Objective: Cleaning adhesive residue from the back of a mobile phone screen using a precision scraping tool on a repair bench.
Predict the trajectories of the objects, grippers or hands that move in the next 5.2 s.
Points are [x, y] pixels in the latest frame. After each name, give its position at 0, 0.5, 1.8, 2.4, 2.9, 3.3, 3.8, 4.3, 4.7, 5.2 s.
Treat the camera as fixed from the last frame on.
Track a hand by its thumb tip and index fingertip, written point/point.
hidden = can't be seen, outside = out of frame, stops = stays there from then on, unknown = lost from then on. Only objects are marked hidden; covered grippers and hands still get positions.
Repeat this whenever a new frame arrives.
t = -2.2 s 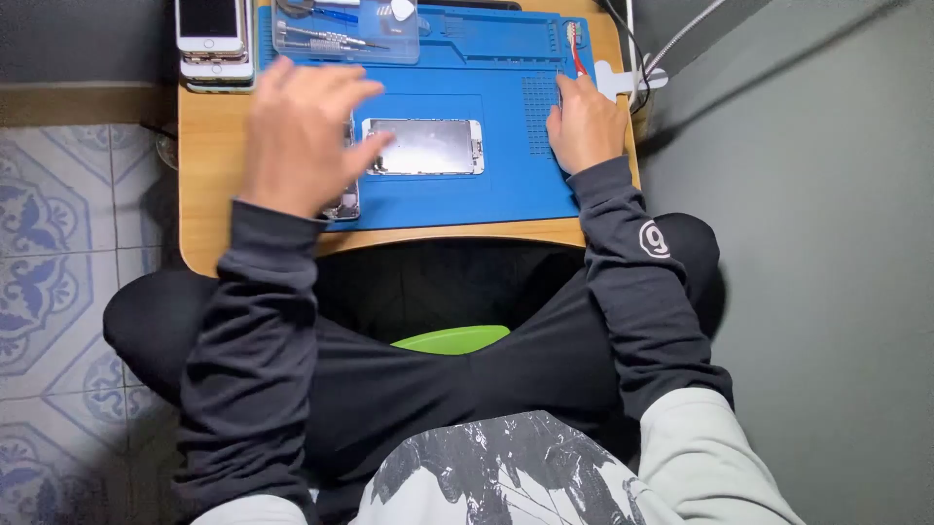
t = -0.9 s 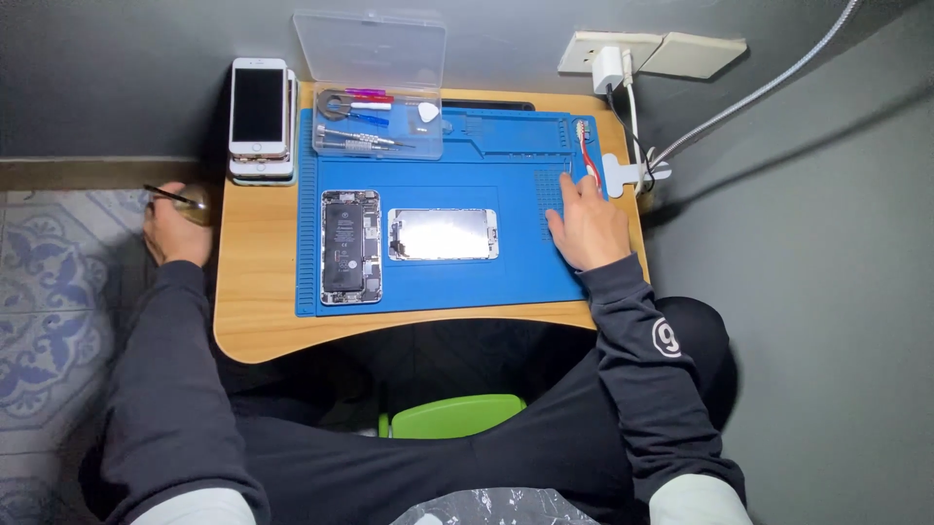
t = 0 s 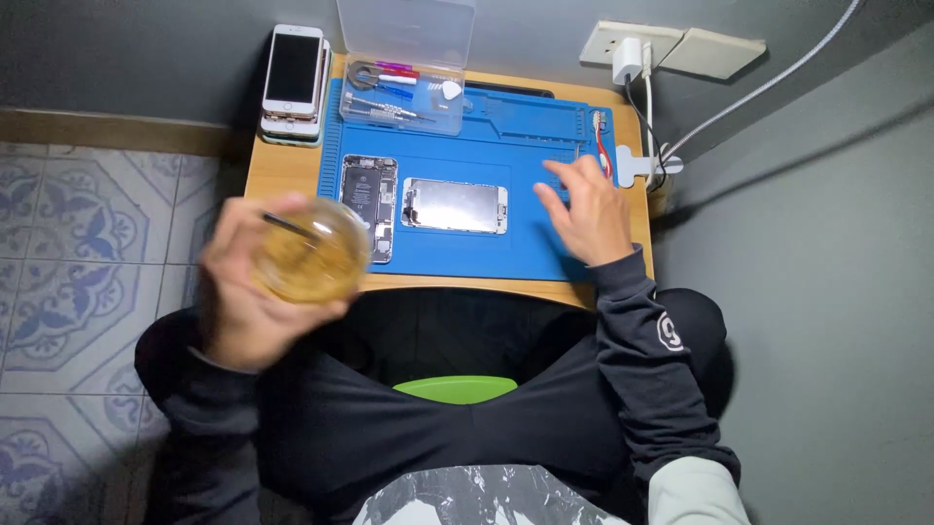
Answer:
clear plastic drink cup with domed lid: [311, 252] [450, 322] [448, 318] [447, 324] [436, 327] [439, 324] [440, 330] [489, 387] [549, 505] [565, 512]
black drinking straw: [290, 227] [467, 305] [475, 322] [491, 287] hidden hidden hidden [502, 444] [517, 459] [540, 481]
left hand: [356, 304]/[299, 212] [459, 346]/[468, 281] [454, 350]/[467, 283] [454, 354]/[469, 285] [457, 339]/[458, 285] [459, 345]/[454, 284] [461, 339]/[456, 287] [485, 420]/[509, 401] outside outside
right hand: [539, 187]/[548, 163] [465, 311]/[469, 299] [480, 366]/[482, 341] [477, 297]/[457, 305] [442, 310]/[450, 303] [441, 303]/[449, 301] [447, 312]/[454, 314] [714, 226]/[631, 185] [665, 215]/[619, 210] [631, 213]/[602, 215]

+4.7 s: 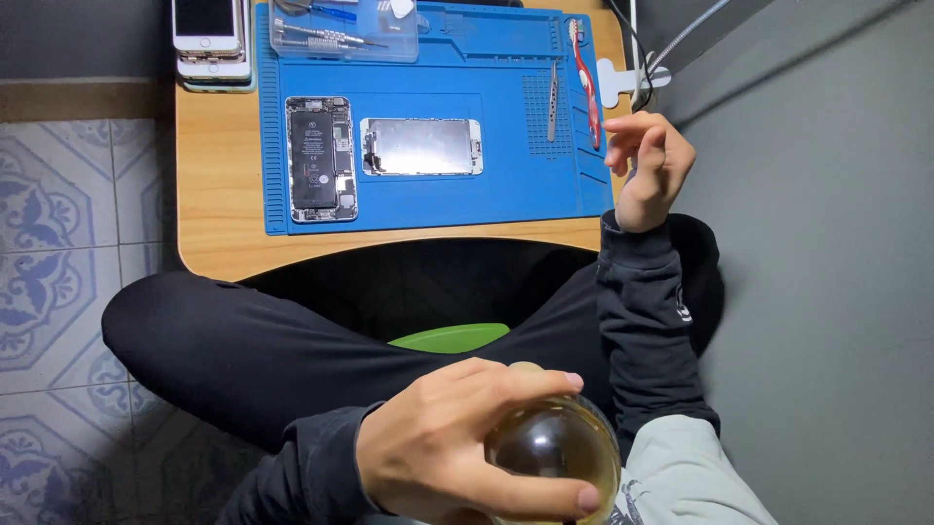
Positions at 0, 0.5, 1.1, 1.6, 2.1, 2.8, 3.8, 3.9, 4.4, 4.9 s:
clear plastic drink cup with domed lid: [549, 456] [566, 464] [555, 432] [545, 419] [13, 166] [104, 100] [159, 114] stops
black drinking straw: [513, 417] [540, 441] [575, 473] [380, 380] outside [48, 53] [141, 101] stops
left hand: [540, 509]/[590, 497] outside/[609, 484] [607, 515]/[568, 369] [556, 467]/[596, 444] [196, 212]/outside [154, 119]/[66, 79] [139, 86]/[140, 106] [139, 146]/[131, 93] [148, 259]/[159, 271] [209, 301]/[180, 271]
right hand: [658, 128]/[605, 129] [619, 130]/[586, 136] [599, 134]/[582, 142] [592, 135]/[577, 142] [582, 133]/[571, 144] [581, 131]/[574, 143] [581, 120]/[575, 135] [578, 129]/[579, 141] [574, 136]/[573, 144] [519, 130]/[514, 114]

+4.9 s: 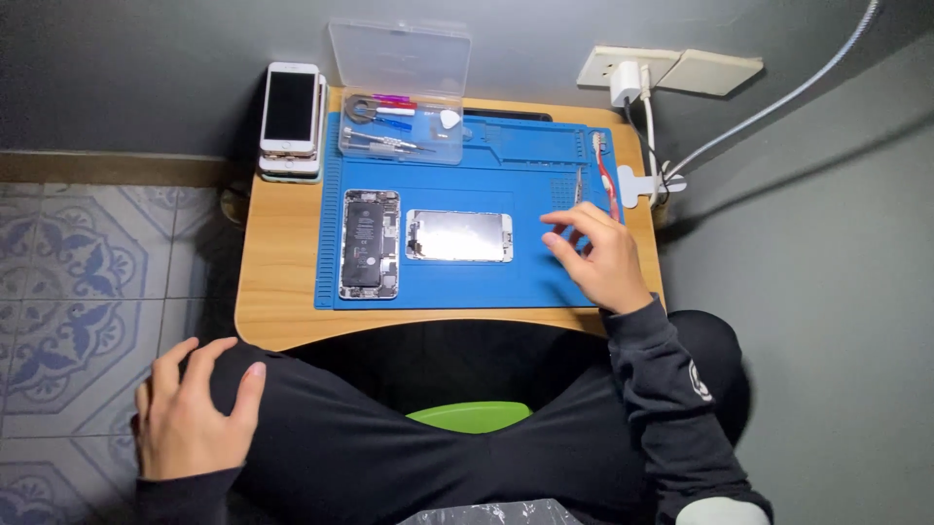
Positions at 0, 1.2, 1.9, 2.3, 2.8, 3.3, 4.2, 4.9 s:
blue precision screwdriver: [390, 124] [451, 133] [560, 206] [513, 244] [515, 242] [507, 250] [516, 247] [524, 233]
left hand: [254, 373]/[232, 344] [382, 315]/[374, 314] [432, 261]/[437, 231] [438, 263]/[448, 223] [411, 263]/[420, 215] [416, 269]/[421, 226] [409, 248]/[420, 216] [439, 216]/[443, 210]
right hand: [547, 235]/[543, 221] [462, 142]/[465, 136] [544, 202]/[534, 194] [492, 261]/[493, 219] [492, 264]/[498, 212] [488, 265]/[503, 221] [492, 254]/[510, 228] [505, 222]/[514, 221]

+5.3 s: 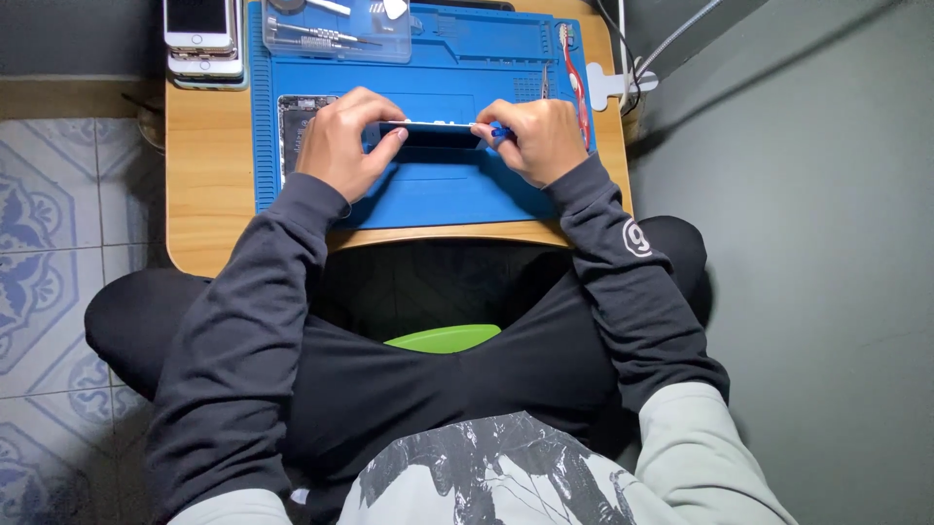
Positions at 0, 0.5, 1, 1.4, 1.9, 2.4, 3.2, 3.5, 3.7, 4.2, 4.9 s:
detached white phone screen with metal backing: [435, 134] [429, 132] [428, 129] [412, 126] [408, 122] [410, 123] [408, 124] [409, 125] [410, 124] [406, 123] [403, 129]
blue precision screwdriver: [498, 131] [500, 128] [473, 61] [396, 41] [402, 45] [399, 50] [397, 47] [398, 46] [399, 46] [397, 46] [386, 64]
left hand: [402, 128]/[402, 123] [395, 120]/[374, 121] [386, 118]/[379, 110] [386, 118]/[378, 113] [369, 99]/[359, 102] [378, 97]/[362, 109] [359, 85]/[354, 91] [390, 104]/[356, 136] [365, 99]/[355, 110] [327, 99]/[344, 76] [380, 114]/[377, 117]
right hand: [475, 127]/[483, 124] [475, 123]/[481, 121] [481, 64]/[459, 57] [390, 58]/[396, 5] [396, 54]/[402, 13] [392, 59]/[398, 23] [388, 60]/[394, 22] [389, 59]/[395, 21] [390, 60]/[395, 20] [388, 61]/[399, 21] [378, 77]/[381, 39]

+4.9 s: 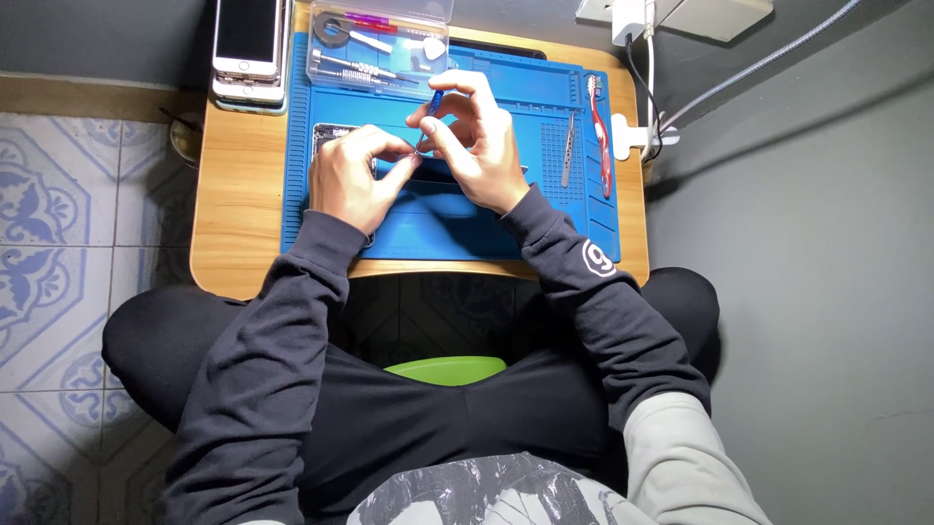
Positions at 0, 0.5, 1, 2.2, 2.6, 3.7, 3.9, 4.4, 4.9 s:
blue precision screwdriver: [432, 111] [428, 110] [427, 116] [421, 128] [422, 134] [422, 135] [423, 146] stops
right hand: [422, 123]/[430, 88] [419, 126]/[426, 94] [415, 130]/[424, 96] [415, 131]/[405, 104] [415, 130]/[408, 107] [423, 128]/[409, 108] [423, 136]/[420, 124] [430, 141]/[412, 118] [421, 142]/[409, 121]

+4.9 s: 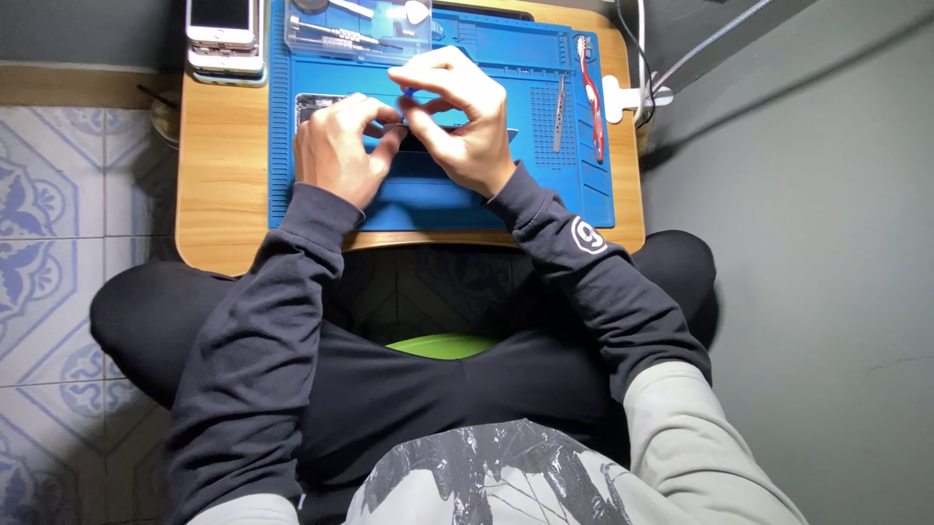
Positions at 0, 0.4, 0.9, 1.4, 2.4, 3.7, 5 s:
detached white phone screen with metal backing: [426, 141] [428, 139] [420, 139] [418, 138] [457, 154] [425, 143] [422, 137]
blue precision screwdriver: [406, 101] [401, 96] [404, 95] [408, 86] [555, 121] [530, 132] [504, 109]
left hand: [399, 126]/[396, 123] [398, 125]/[392, 121] [397, 128]/[397, 121] [397, 127]/[394, 123] [434, 153]/[440, 149] [412, 178]/[423, 161] [440, 150]/[446, 152]
right hand: [404, 97]/[389, 74] [391, 103]/[381, 72] [395, 96]/[385, 66] [408, 90]/[391, 54] [569, 111]/[578, 84] [539, 120]/[548, 104] [520, 92]/[525, 99]

